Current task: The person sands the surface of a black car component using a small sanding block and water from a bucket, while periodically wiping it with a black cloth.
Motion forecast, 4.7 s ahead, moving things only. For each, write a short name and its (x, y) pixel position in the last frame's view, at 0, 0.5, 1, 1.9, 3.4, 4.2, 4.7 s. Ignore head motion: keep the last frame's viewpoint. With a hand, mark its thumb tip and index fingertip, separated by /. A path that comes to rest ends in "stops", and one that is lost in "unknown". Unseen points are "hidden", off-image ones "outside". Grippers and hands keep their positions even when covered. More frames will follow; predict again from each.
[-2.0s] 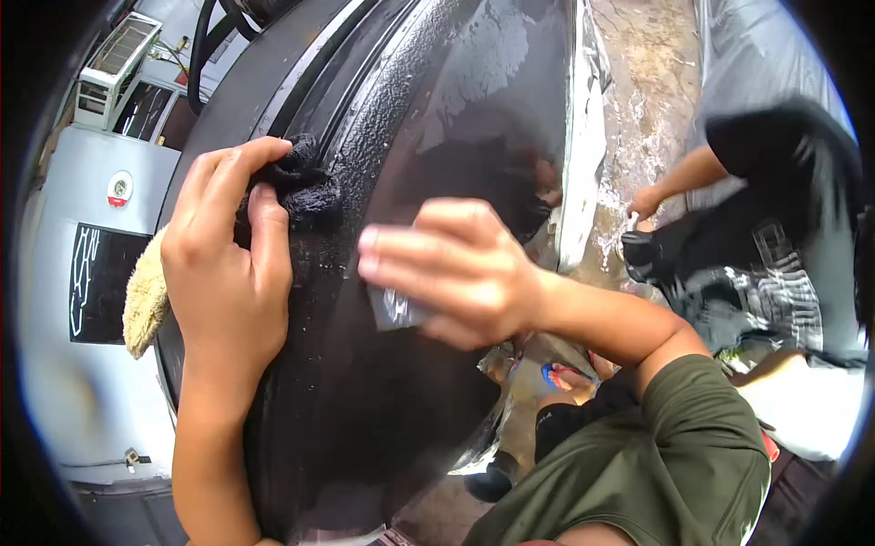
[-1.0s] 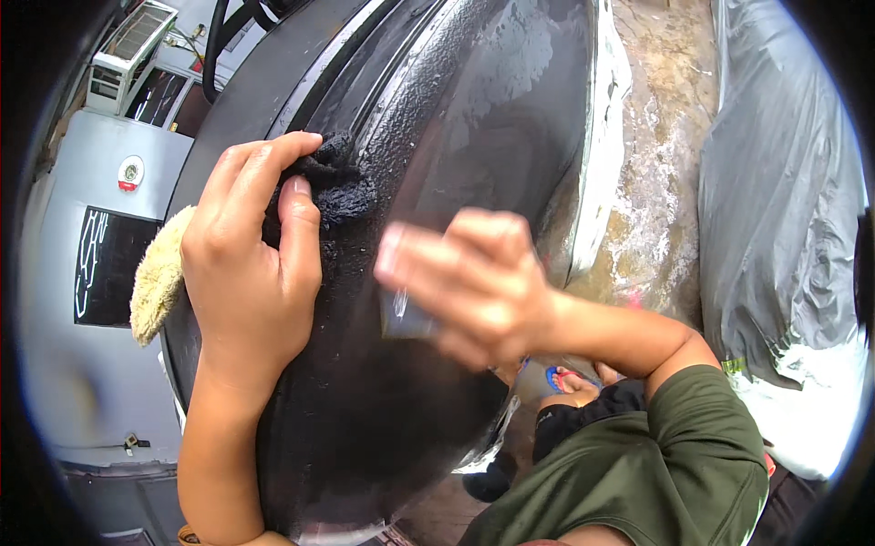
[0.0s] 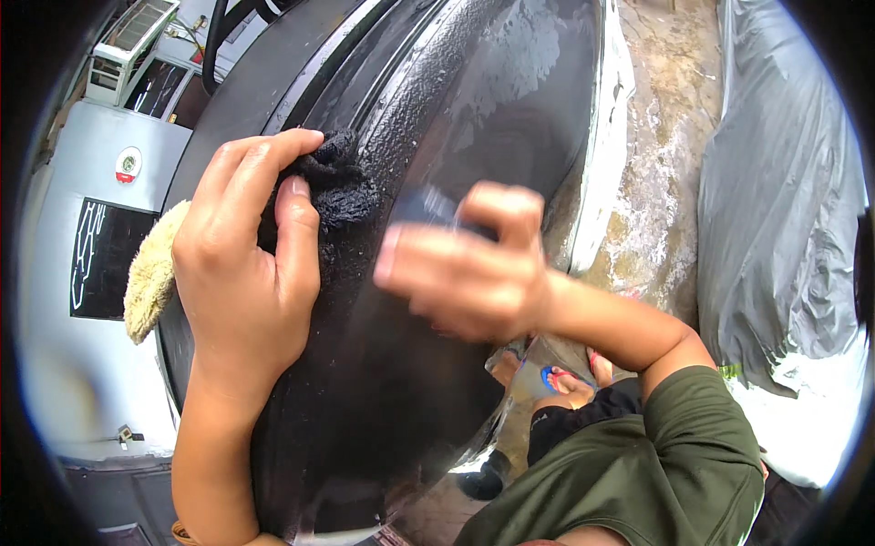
black fluffy cloth: (328, 186) (319, 192) (326, 192) (325, 208) (411, 33) (362, 46) (362, 46)
small sandpaper-wrapped sanding block: (421, 235) (416, 233) (433, 226) (438, 205) (473, 124) (524, 120) (557, 134)
left hand: (286, 181)/(305, 139) (277, 184)/(297, 143) (281, 184)/(303, 141) (318, 215)/(308, 140) (434, 45)/(389, 22) (510, 138)/(485, 135) (506, 141)/(525, 109)
right hand: (423, 294)/(400, 276) (418, 295)/(392, 277) (436, 291)/(411, 272) (438, 250)/(417, 226) (467, 188)/(451, 144) (555, 150)/(527, 124) (561, 124)/(557, 108)

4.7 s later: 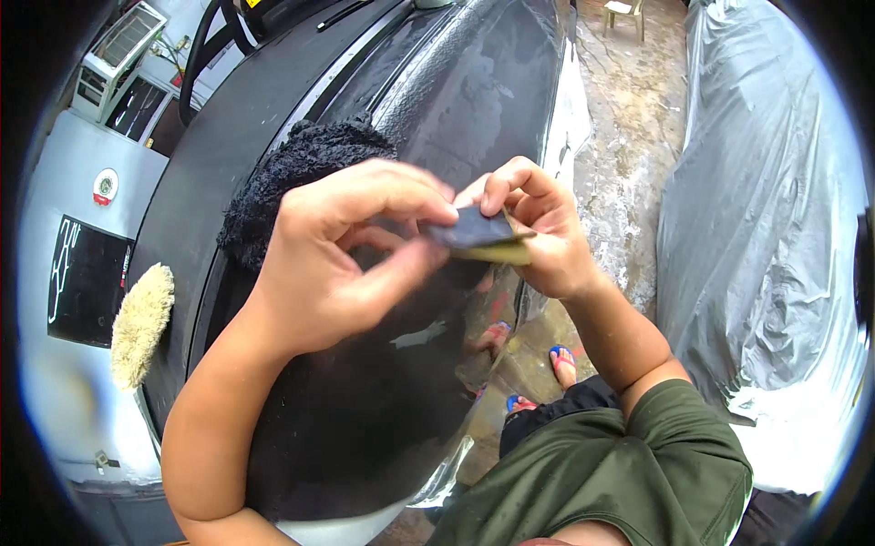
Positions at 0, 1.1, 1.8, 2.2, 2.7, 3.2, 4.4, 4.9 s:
black fluffy cloth: (294, 171) (294, 171) (340, 168) (335, 162) (355, 147) (386, 67) (403, 70) (394, 64)
small sandpaper-wrapped sanding block: (479, 235) (443, 182) (381, 286) (412, 206) (428, 176) (429, 156) (415, 216) (398, 279)
left hand: (428, 248)/(444, 219) (328, 132)/(308, 102) (330, 146)/(308, 136) (336, 145)/(309, 132) (356, 160)/(339, 117) (400, 60)/(381, 52) (415, 61)/(390, 48) (401, 61)/(382, 53)
right hand: (487, 219)/(483, 203) (442, 203)/(433, 192) (407, 295)/(371, 288) (429, 233)/(400, 207) (429, 221)/(403, 198) (438, 180)/(420, 157) (423, 240)/(407, 223) (393, 312)/(379, 300)

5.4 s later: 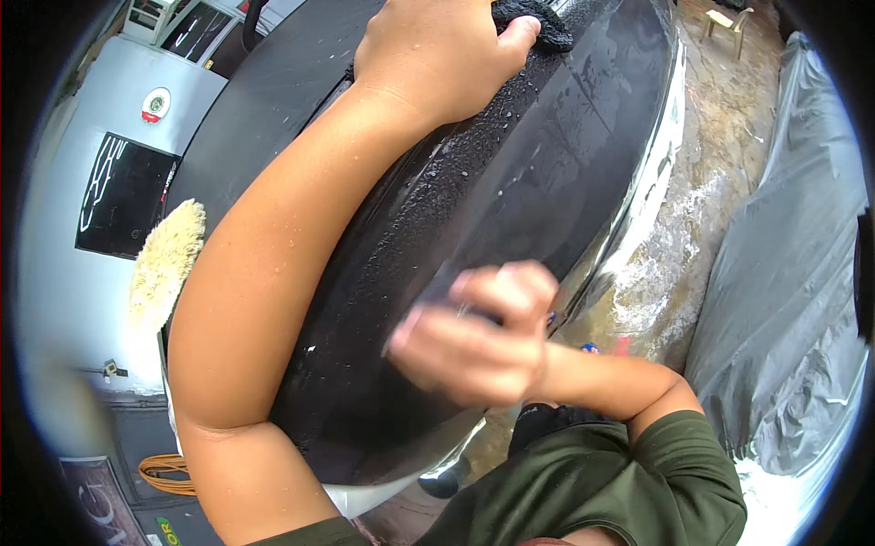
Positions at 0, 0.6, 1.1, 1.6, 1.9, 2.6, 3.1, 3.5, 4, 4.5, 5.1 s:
black fluffy cloth: (522, 19) (530, 18) (514, 9) outside outside (539, 0) (532, 5) (540, 3) (531, 1) outside outside
small sandpaper-wrapped sanding block: (432, 311) (458, 280) (531, 168) (560, 121) (563, 116) (558, 133) (524, 187) (567, 126) (589, 144) (589, 89) (583, 103)
left hand: (530, 16)/(498, 0) (543, 25)/outside (528, 14)/outside (565, 1)/outside outside outside (548, 13)/outside (556, 10)/outside outside outside outside
right hand: (453, 324)/(422, 327) (459, 300)/(438, 292) (534, 184)/(517, 160) (555, 171)/(536, 145) (547, 178)/(534, 148) (560, 159)/(551, 137) (536, 223)/(509, 193) (550, 171)/(540, 157) (564, 146)/(565, 132) (566, 90)/(583, 90) (555, 101)/(571, 105)

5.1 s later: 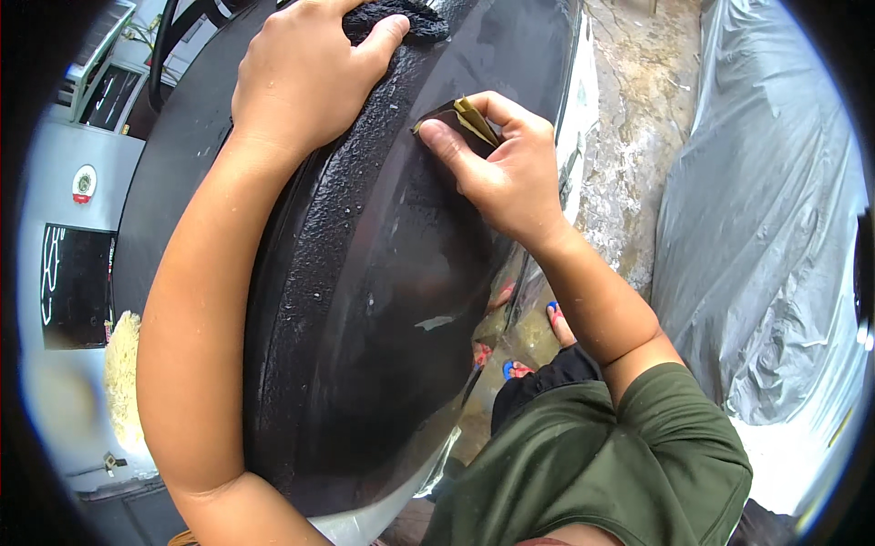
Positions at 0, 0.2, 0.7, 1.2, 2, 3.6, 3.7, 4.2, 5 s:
black fluffy cloth: (391, 18) (393, 21) (391, 22) (401, 19) (396, 16) (389, 25) (384, 25) (342, 53) (342, 53)
small sandpaper-wrapped sanding block: (459, 126) (439, 176) (416, 229) (403, 274) (394, 253) (441, 156) (498, 84) (510, 120) (515, 145)
left hand: (419, 13)/outside (418, 17)/(382, 1) (411, 17)/(375, 5) (405, 22)/(371, 10) (415, 11)/outside (404, 27)/(364, 7) (390, 28)/(352, 10) (494, 157)/(478, 95) (477, 151)/(467, 146)
right hand: (426, 134)/(448, 129) (407, 173)/(436, 161) (389, 235)/(402, 225) (366, 254)/(402, 245) (358, 263)/(388, 245) (411, 157)/(435, 151) (468, 84)/(476, 93) (491, 115)/(482, 116) (494, 166)/(479, 135)

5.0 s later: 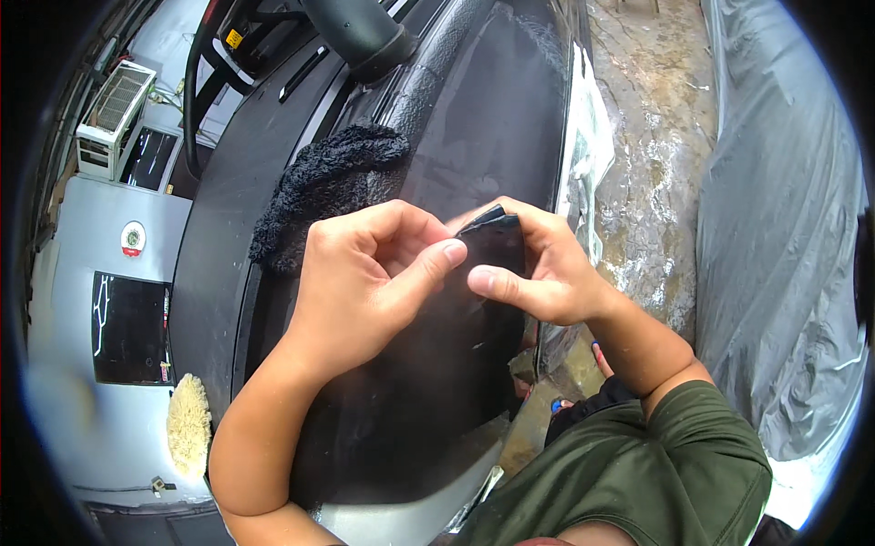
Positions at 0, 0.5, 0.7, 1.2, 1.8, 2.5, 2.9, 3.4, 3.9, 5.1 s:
black fluffy cloth: (320, 188) (337, 167) (320, 161) (332, 161) (338, 155) (332, 191) (328, 184) (327, 174) stops
small sandpaper-wrapped sanding block: (489, 240) (454, 156) (449, 198) (435, 234) (466, 162) (458, 160) (430, 202) (449, 153) (453, 152) (430, 234)
left hand: (453, 254)/(447, 248) (346, 175)/(321, 152) (311, 163)/(298, 150) (318, 172)/(315, 147) (323, 167)/(321, 143) (357, 196)/(326, 196) (351, 187)/(326, 186) (352, 172)/(329, 171) (352, 173)/(330, 168) (347, 176)/(322, 172)
right hand: (470, 266)/(455, 236) (429, 161)/(449, 153) (416, 216)/(438, 196) (405, 230)/(441, 221) (441, 174)/(467, 181) (429, 168)/(455, 177) (408, 216)/(441, 214) (415, 174)/(449, 176) (426, 165)/(449, 170) (397, 238)/(428, 230)

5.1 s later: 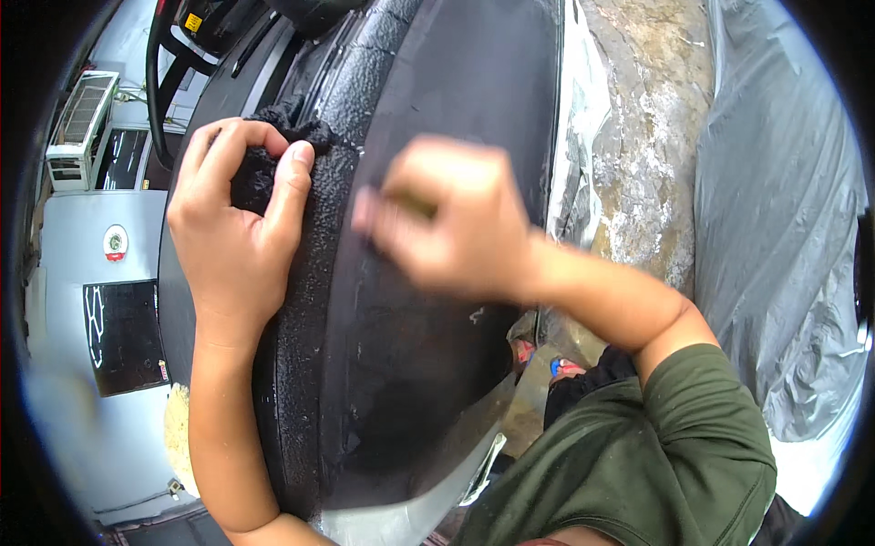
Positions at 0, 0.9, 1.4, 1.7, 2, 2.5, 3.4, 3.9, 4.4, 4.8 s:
black fluffy cloth: (273, 153) (277, 152) (301, 123) (263, 231) (264, 221) (261, 227) (251, 260) (263, 261) (247, 345) (231, 357)
small sandpaper-wrapped sanding block: (403, 207) (429, 121) (406, 224) (389, 264) (395, 279) (411, 193) (361, 393) (395, 313) (421, 215) (372, 323)
left hand: (298, 150)/(269, 150) (308, 147)/(279, 145) (330, 126)/(295, 107) (286, 233)/(257, 212) (283, 222)/(257, 202) (283, 230)/(260, 207) (276, 264)/(244, 240) (341, 395)/(241, 253) (267, 362)/(224, 330) (254, 362)/(211, 340)
right hand: (365, 216)/(402, 202) (382, 150)/(417, 155) (366, 241)/(406, 246) (355, 288)/(402, 283) (354, 291)/(400, 293) (367, 201)/(411, 209) (341, 401)/(374, 399) (368, 323)/(396, 312) (381, 223)/(426, 229) (338, 335)/(376, 335)

